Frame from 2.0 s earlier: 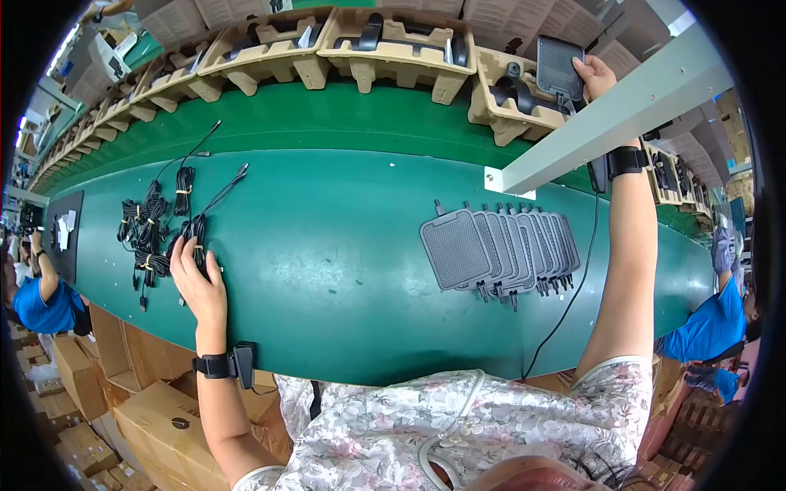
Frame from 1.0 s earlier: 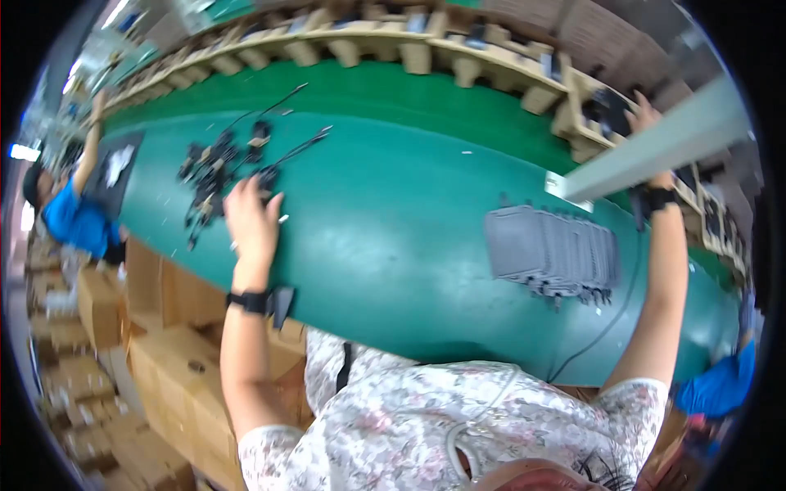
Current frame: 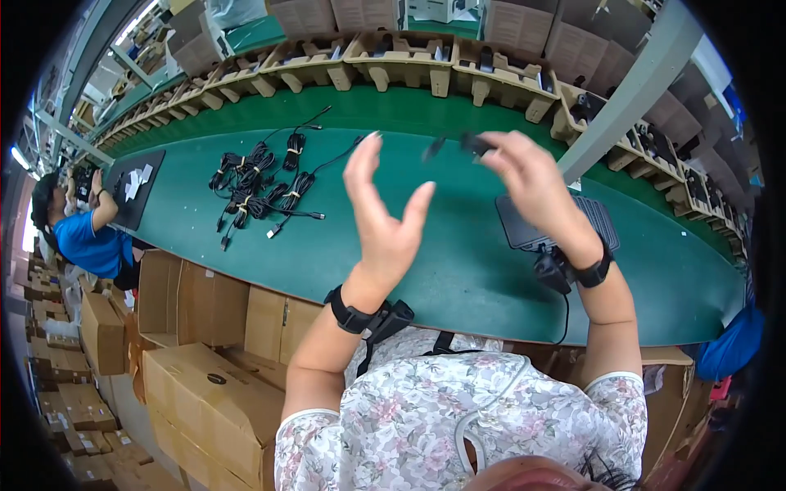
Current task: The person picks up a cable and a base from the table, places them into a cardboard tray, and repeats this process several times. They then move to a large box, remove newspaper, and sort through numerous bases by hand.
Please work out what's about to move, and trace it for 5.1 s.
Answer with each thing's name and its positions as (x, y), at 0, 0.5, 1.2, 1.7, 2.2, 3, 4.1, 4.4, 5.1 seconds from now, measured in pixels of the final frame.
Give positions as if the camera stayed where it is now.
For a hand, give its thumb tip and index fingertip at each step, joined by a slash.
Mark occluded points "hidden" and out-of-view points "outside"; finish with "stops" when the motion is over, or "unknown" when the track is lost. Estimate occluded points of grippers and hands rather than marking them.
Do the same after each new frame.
bundled black cable: (476, 145) (457, 218) (589, 107) hidden hidden hidden hidden hidden hidden
dark gray square base: (518, 222) (518, 222) (518, 222) (518, 222) (514, 213) (532, 117) hidden hidden hidden
bundled black cable: (293, 151) (293, 151) (293, 151) (293, 151) (293, 151) (293, 151) (289, 147) (326, 142) (331, 112)
left hand: (438, 193)/(396, 147) (469, 203)/(475, 204) (370, 213)/(367, 200) (487, 230)/(478, 189) (505, 256)/(510, 197) (497, 207)/(485, 180) (296, 155)/(282, 150) (318, 156)/(313, 145) (341, 167)/(345, 164)
right hand: (481, 175)/(476, 133) (459, 228)/(458, 202) (609, 101)/(607, 95) (575, 101)/(580, 94) (576, 117)/(579, 108) (545, 131)/(549, 119) (517, 59)/(518, 49) (370, 149)/(344, 123) (335, 125)/(339, 122)

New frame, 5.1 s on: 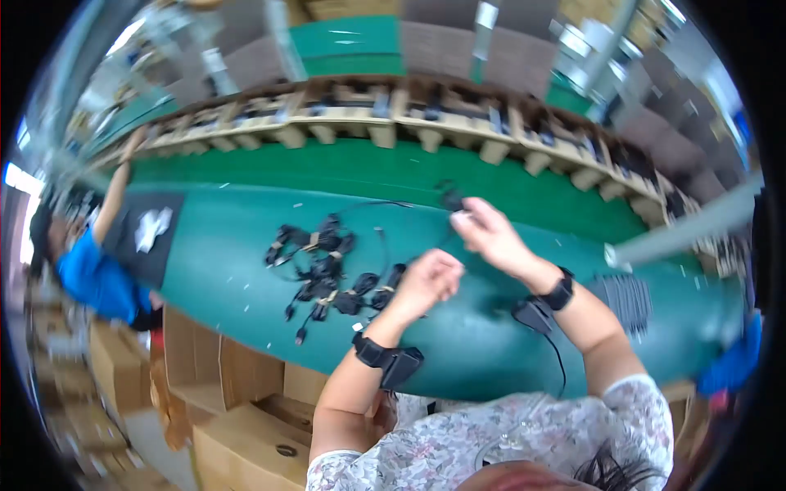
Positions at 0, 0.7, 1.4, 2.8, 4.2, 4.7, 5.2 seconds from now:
bundled black cable: (453, 201) (615, 162) hidden hidden hidden hidden hidden
dark gray square base: (608, 302) (608, 302) (608, 302) (587, 129) (632, 121) stops
bundled black cable: (388, 287) (388, 287) (388, 287) (414, 275) (527, 226) (555, 140) hidden
bundled black cable: (341, 301) (341, 301) (341, 301) (341, 301) (341, 301) (341, 301) (307, 298)
left hand: (455, 268)/(457, 261) (467, 321)/(464, 299) (423, 357)/(417, 340) (420, 291)/(412, 270) (511, 272)/(511, 252) (370, 327)/(357, 308) (330, 321)/(321, 303)
right hand: (457, 219)/(455, 210) (616, 143)/(620, 138) (599, 153)/(599, 149) (595, 129)/(598, 128) (541, 246)/(541, 220) (554, 121)/(556, 113) (569, 120)/(579, 114)

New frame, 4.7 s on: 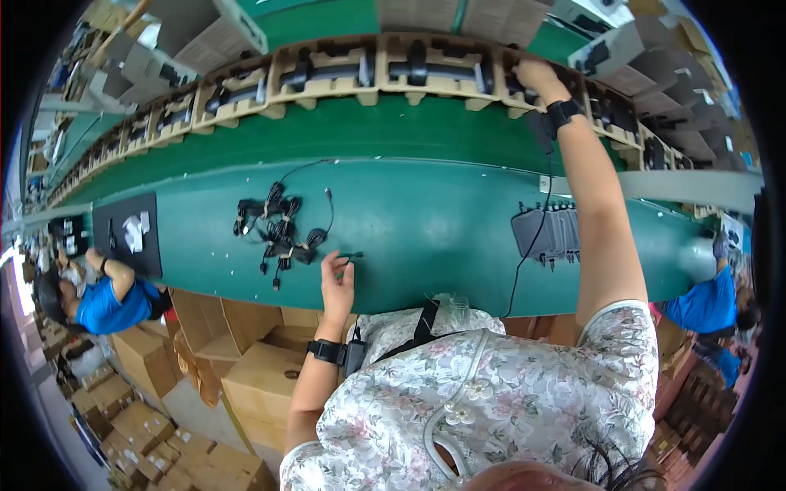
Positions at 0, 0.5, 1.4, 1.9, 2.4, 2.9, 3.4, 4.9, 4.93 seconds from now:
bundled black cable: (314, 238) (314, 238) (406, 220) (419, 217) (360, 201) (367, 193) (398, 235) (373, 223) (372, 224)
bundled black cable: (296, 253) (300, 250) (366, 262) stops
dark gray square base: hidden hidden (515, 237) (461, 234) (429, 185) (434, 189) (470, 244) (402, 117) (402, 117)
dark gray square base: (532, 233) (532, 233) (507, 236) (447, 234) (390, 188) (396, 191) (434, 251) (448, 58) (437, 58)
left hand: (353, 262)/(340, 247) (320, 263)/(311, 250) (411, 232)/(400, 221) (429, 235)/(418, 218) (375, 207)/(370, 204) (387, 205)/(384, 197) (404, 247)/(401, 227) (378, 230)/(380, 227) (377, 232)/(380, 228)
right hand: (515, 64)/(519, 54) (531, 63)/(543, 56) (503, 239)/(519, 219) (479, 169)/(475, 157) (538, 86)/(536, 77) (437, 178)/(429, 171) (449, 223)/(443, 214) (462, 59)/(471, 61) (454, 58)/(463, 58)

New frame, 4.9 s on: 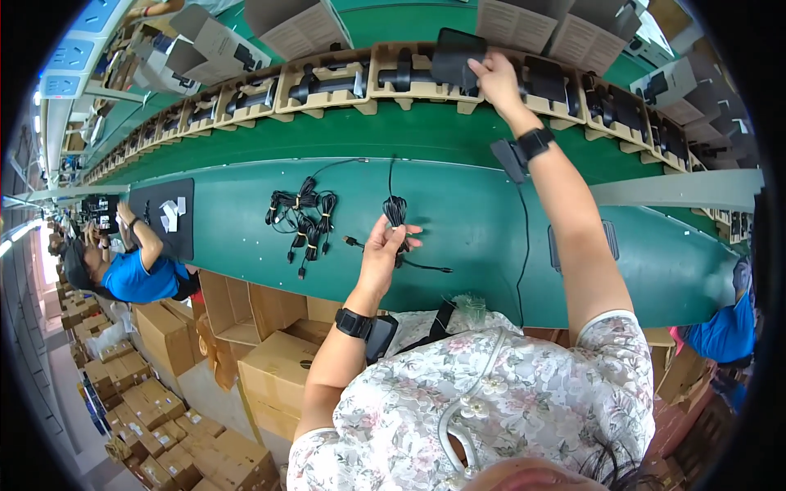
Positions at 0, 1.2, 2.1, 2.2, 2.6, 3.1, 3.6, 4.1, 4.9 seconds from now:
bundled black cable: (394, 215) (430, 209) (398, 230) (412, 221) (431, 252) (550, 155) hidden hidden hidden
bundled black cable: (398, 258) (398, 258) (398, 258) (398, 258) (398, 258) (398, 258) (374, 257) (379, 260) (361, 254)
dark gray square base: (459, 58) hidden hidden hidden hidden (475, 68) stops
left hand: (399, 224)/(402, 220) (405, 214)/(412, 198) (397, 229)/(401, 230) (399, 228)/(402, 227) (428, 261)/(427, 254) (359, 231)/(343, 209) (361, 259)/(366, 234) (371, 276)/(374, 253) (359, 254)/(349, 245)
right hand: (476, 59)/(485, 60) (406, 191)/(401, 188) (412, 247)/(398, 228) (419, 237)/(412, 220) (437, 262)/(441, 251) (538, 157)/(547, 160) (530, 75)/(534, 75) (521, 72)/(531, 63) (508, 262)/(521, 246)

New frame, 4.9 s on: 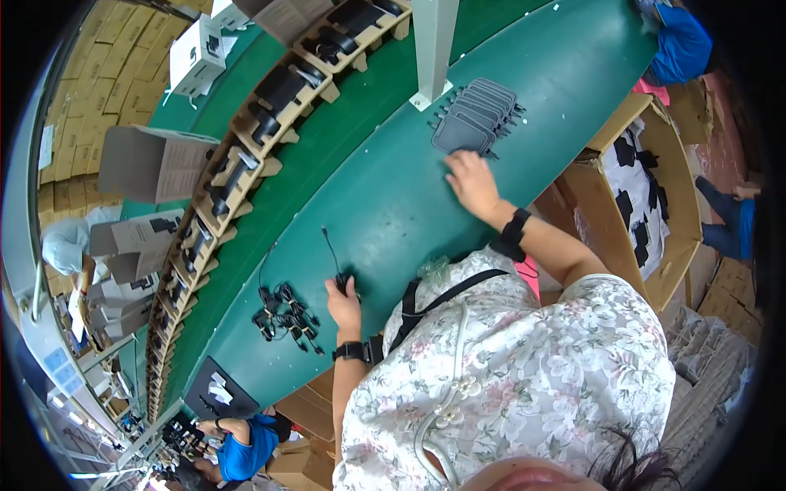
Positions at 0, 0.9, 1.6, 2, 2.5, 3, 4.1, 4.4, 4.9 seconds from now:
bundled black cable: (345, 285) (329, 278) (337, 326) (326, 328) (300, 378) hidden (252, 422) (280, 426) (274, 396)
dark gray square base: (459, 136) (347, 239) (245, 148) hidden hidden hidden hidden hidden hidden
left hand: (352, 283)/(339, 285) (355, 249)/(352, 244) (356, 304)/(349, 298) (336, 296)/(334, 293) (200, 446)/(194, 450) (157, 470)/(151, 488) (285, 384)/(288, 374) (275, 379)/(281, 376) (265, 394)/(264, 395)
right hand: (452, 182)/(447, 162) (359, 216)/(351, 209) (240, 126)/(230, 123) (275, 271)/(259, 275) (301, 342)/(304, 334) (307, 333)/(308, 322) (227, 382)/(237, 381) (272, 386)/(271, 381) (273, 360)/(268, 355)

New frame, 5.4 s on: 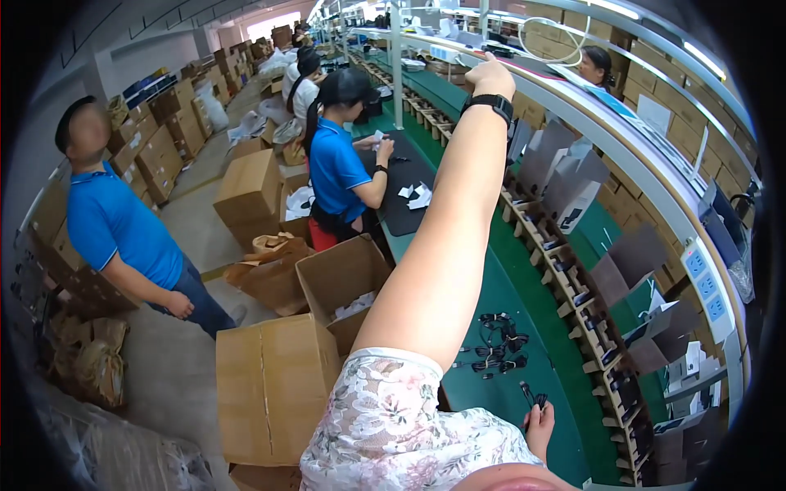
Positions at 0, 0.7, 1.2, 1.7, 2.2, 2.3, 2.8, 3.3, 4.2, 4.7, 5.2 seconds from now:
bundled black cable: (539, 403) (540, 385) (534, 415) (528, 409) (520, 408) (521, 410) (586, 438) (646, 433) hidden hidden hidden
left hand: (497, 82)/(483, 51) (551, 335)/(566, 312) (541, 417)/(553, 407) (299, 382)/(281, 375) (300, 378)/(289, 369) (343, 354)/(340, 343) (597, 394)/(605, 381) (518, 389)/(524, 377) (385, 420)/(387, 411) (391, 413)/(391, 406) (448, 405)/(454, 400)
right hand: (534, 406)/(534, 400) (536, 390)/(535, 387) (531, 410)/(531, 407) (526, 413)/(524, 412) (517, 412)/(516, 408) (517, 414)/(517, 410) (582, 438)/(578, 441) (655, 424)/(654, 431) unknown

